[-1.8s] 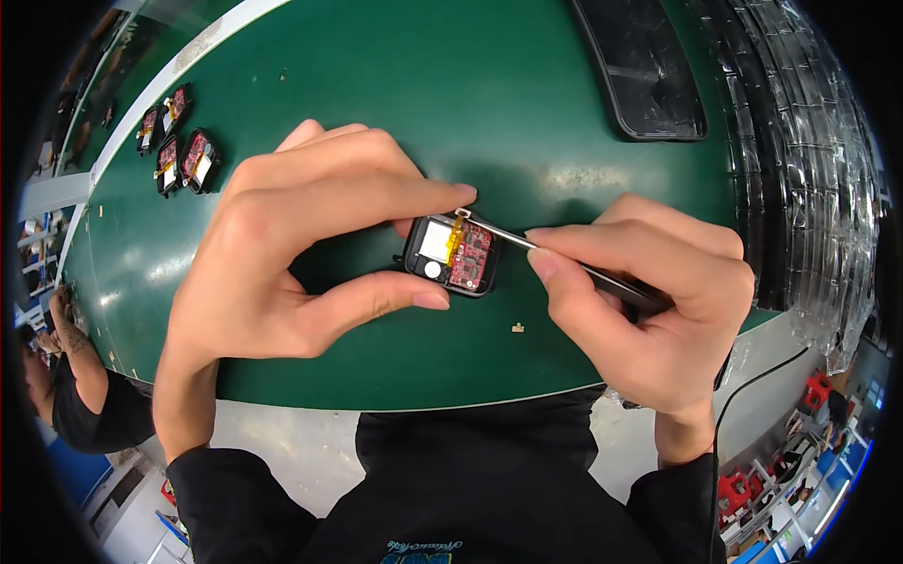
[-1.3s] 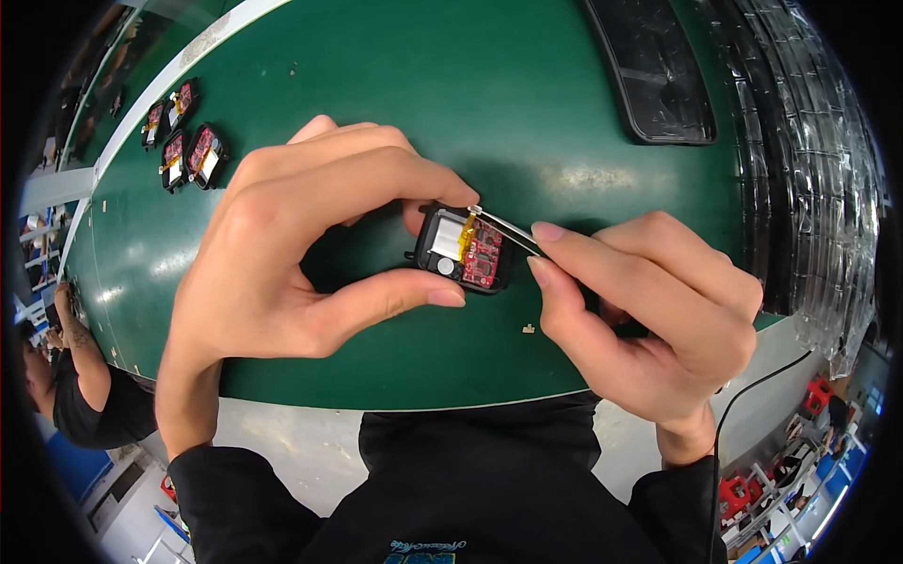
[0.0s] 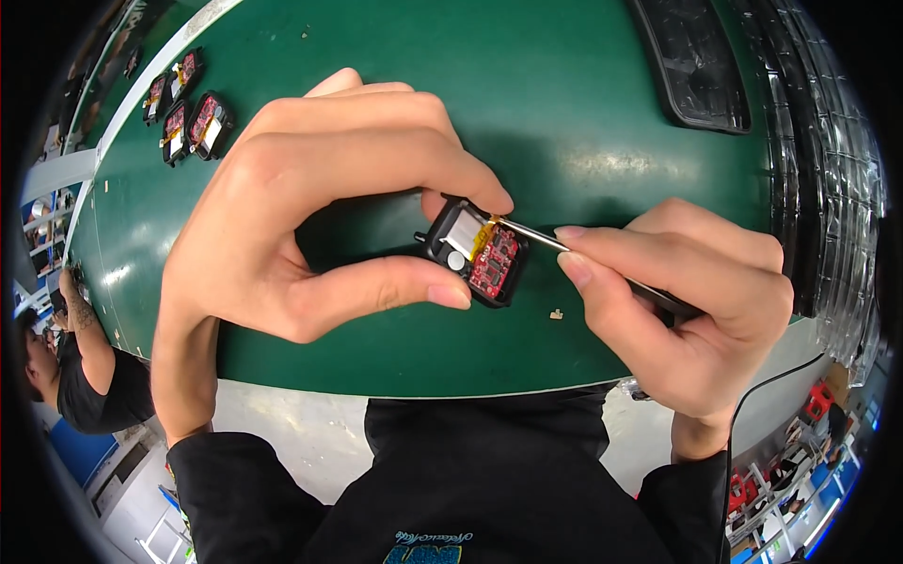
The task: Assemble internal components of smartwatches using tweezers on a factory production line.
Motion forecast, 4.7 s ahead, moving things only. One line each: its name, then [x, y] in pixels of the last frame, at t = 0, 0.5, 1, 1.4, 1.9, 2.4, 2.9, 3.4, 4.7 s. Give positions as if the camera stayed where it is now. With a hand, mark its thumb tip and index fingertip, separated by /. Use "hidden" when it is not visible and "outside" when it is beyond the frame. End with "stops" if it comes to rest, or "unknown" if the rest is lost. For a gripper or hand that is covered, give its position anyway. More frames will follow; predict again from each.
metal tweezers: [593, 262] [594, 264] [584, 269] [585, 277] [564, 275] [566, 276] [599, 274] [686, 297] [675, 257]
open black smartwatch case with red circuit board: [477, 251] [475, 251] [469, 248] [467, 246] [491, 240] [495, 241] [490, 225] [495, 56] [868, 186]
open black smartwatch case with red circuit board: hidden hidden hidden [171, 6] [171, 6] [171, 6] [171, 6] [171, 6] [477, 117]
left hand: [453, 335]/[466, 199] [449, 328]/[464, 201] [448, 332]/[457, 196] [441, 318]/[461, 198] [453, 285]/[481, 177] [456, 289]/[488, 177] [454, 265]/[490, 170] [480, 150]/outside [440, 173]/[500, 65]
right hand: [593, 269]/[577, 235] [595, 264]/[580, 239] [585, 263]/[569, 245] [585, 280]/[580, 255] [568, 276]/[569, 251] [572, 277]/[570, 249] [592, 269]/[604, 238] [673, 285]/[688, 257] [662, 250]/[673, 229]

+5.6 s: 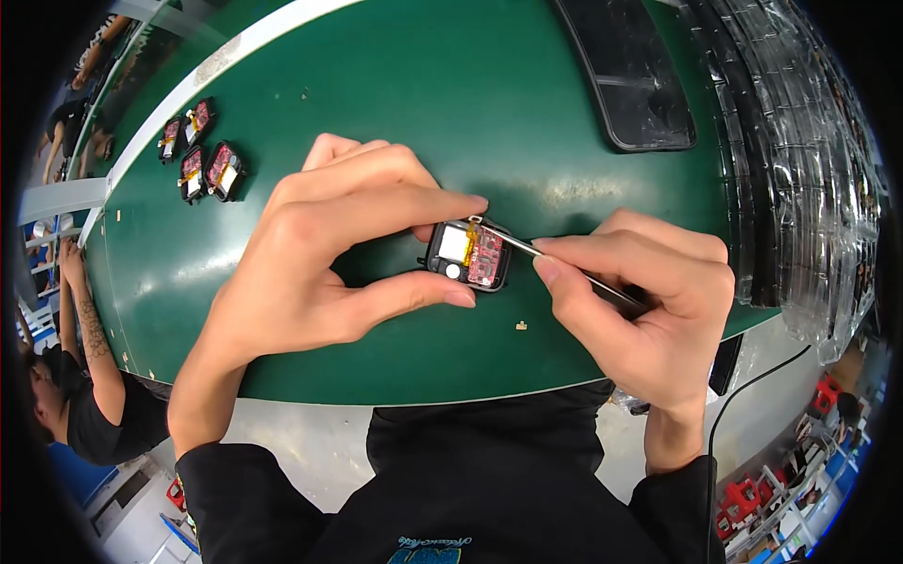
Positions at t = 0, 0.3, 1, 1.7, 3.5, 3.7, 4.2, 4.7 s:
metal tweezers: [564, 264] [558, 262] [543, 263] [545, 279] [604, 266] [603, 264] [607, 277] [601, 271]
open black smartwatch case with red circuit board: [468, 255] [469, 253] [464, 254] [452, 275] [855, 274] [854, 289] stops
open black smartwatch case with red circuit board: [224, 171] [224, 171] [224, 171] [224, 171] [224, 171] [224, 171] [224, 171] [372, 228]
left hand: [447, 318]/[462, 206] [445, 319]/[461, 202] [435, 327]/[446, 210] [430, 343]/[442, 231] [798, 275]/[852, 219] [803, 256]/[859, 215] [223, 179]/[193, 141] [388, 271]/[407, 161]
right hand: [554, 268]/[549, 251] [551, 268]/[544, 242] [552, 264]/[540, 240] [554, 281]/[536, 258] [591, 267]/[587, 243] [583, 263]/[585, 233] [588, 267]/[597, 240] [592, 270]/[598, 242]

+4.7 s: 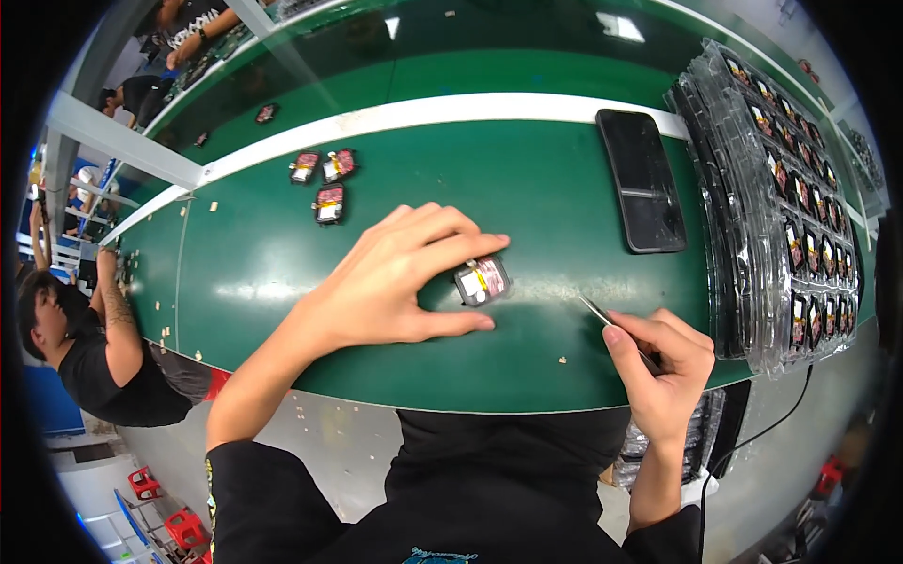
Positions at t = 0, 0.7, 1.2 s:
metal tweezers: [617, 330] [571, 327] [568, 324]
open black smartwatch case with red circuit board: [481, 279] [512, 309] [513, 310]
left hand: [470, 316]/[503, 242] [489, 360]/[507, 287] [488, 365]/[506, 285]
right hand: [610, 330]/[615, 310] [566, 325]/[564, 314] [564, 327]/[558, 312]

